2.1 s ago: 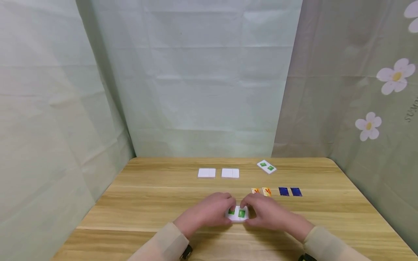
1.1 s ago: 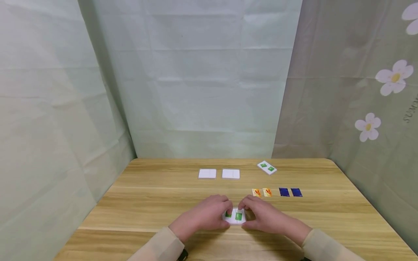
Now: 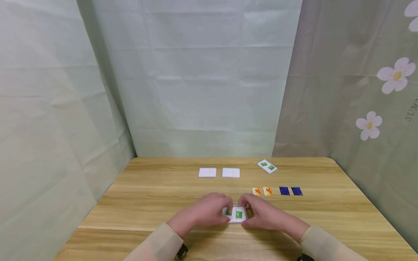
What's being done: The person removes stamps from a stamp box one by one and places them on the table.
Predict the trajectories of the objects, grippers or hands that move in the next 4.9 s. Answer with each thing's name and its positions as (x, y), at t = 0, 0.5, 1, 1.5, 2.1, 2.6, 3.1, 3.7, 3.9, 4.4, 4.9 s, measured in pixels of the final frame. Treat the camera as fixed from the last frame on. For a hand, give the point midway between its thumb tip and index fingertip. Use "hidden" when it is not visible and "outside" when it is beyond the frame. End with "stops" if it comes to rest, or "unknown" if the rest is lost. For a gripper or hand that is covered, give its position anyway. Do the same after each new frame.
clear plastic box lid: (233, 212) (229, 203) (223, 195) (226, 190) stops
left hand: (222, 218) (216, 211) (211, 197) (215, 192) (217, 192) (217, 190) (219, 198) (222, 211) (222, 214) (221, 217) (221, 218)

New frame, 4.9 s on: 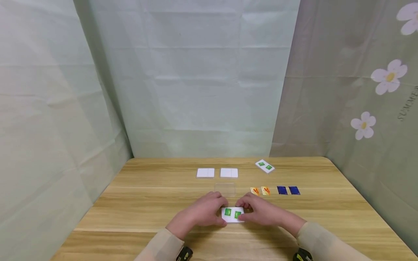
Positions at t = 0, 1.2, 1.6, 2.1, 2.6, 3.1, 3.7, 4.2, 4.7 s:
green stamp: (238, 215) (240, 211) (243, 207) (256, 201) (258, 203) stops
right hand: (230, 214) (233, 210) (238, 205) (249, 199) stops

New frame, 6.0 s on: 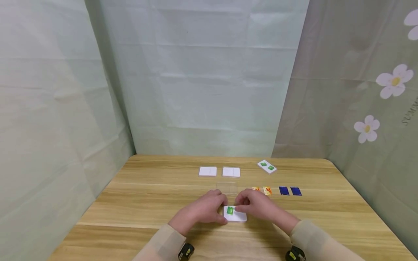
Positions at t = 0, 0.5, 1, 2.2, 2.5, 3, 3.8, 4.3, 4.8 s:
green stamp: (230, 210) (230, 210) (230, 211) (232, 207) (231, 207) (235, 201) (254, 195) (266, 194) (271, 198)
right hand: (228, 209) (227, 209) (227, 211) (227, 209) (228, 207) (233, 203) (251, 195) (261, 194) (266, 196)

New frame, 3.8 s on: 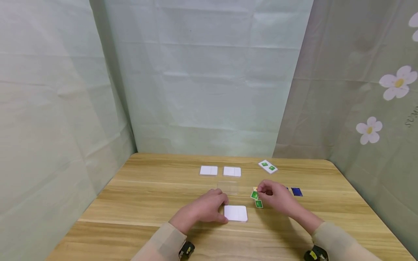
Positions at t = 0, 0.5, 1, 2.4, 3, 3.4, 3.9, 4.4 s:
green stamp: (255, 195) (267, 194) (272, 198) stops
left hand: (220, 215) (219, 215) (220, 215) (220, 215) (220, 215) (220, 215) (220, 215) (220, 201)
right hand: (251, 195) (261, 194) (267, 196) (268, 200) (267, 201) (267, 201) (267, 200) (265, 194)

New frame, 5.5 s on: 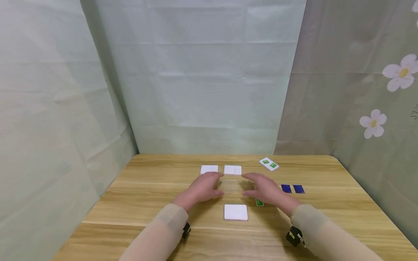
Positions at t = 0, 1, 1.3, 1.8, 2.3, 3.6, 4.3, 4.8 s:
clear plastic box lid: (229, 186) (228, 186) (228, 186) (230, 188) (233, 192) (235, 209) stops
left hand: (217, 184) (217, 185) (217, 185) (218, 186) (221, 191) (225, 212) stops
right hand: (235, 185) (227, 187) (227, 188) (228, 188) (232, 193) (234, 211) (234, 214) (234, 214)

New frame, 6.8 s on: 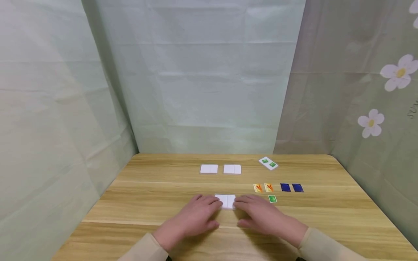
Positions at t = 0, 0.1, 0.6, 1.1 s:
white stamp box base: (225, 202) (223, 200) (213, 189) (207, 186)
clear plastic box lid: (225, 201) (223, 199) (213, 189) (207, 185)
left hand: (213, 215) (211, 213) (202, 200) (197, 196)
right hand: (229, 215) (226, 213) (214, 202) (209, 198)

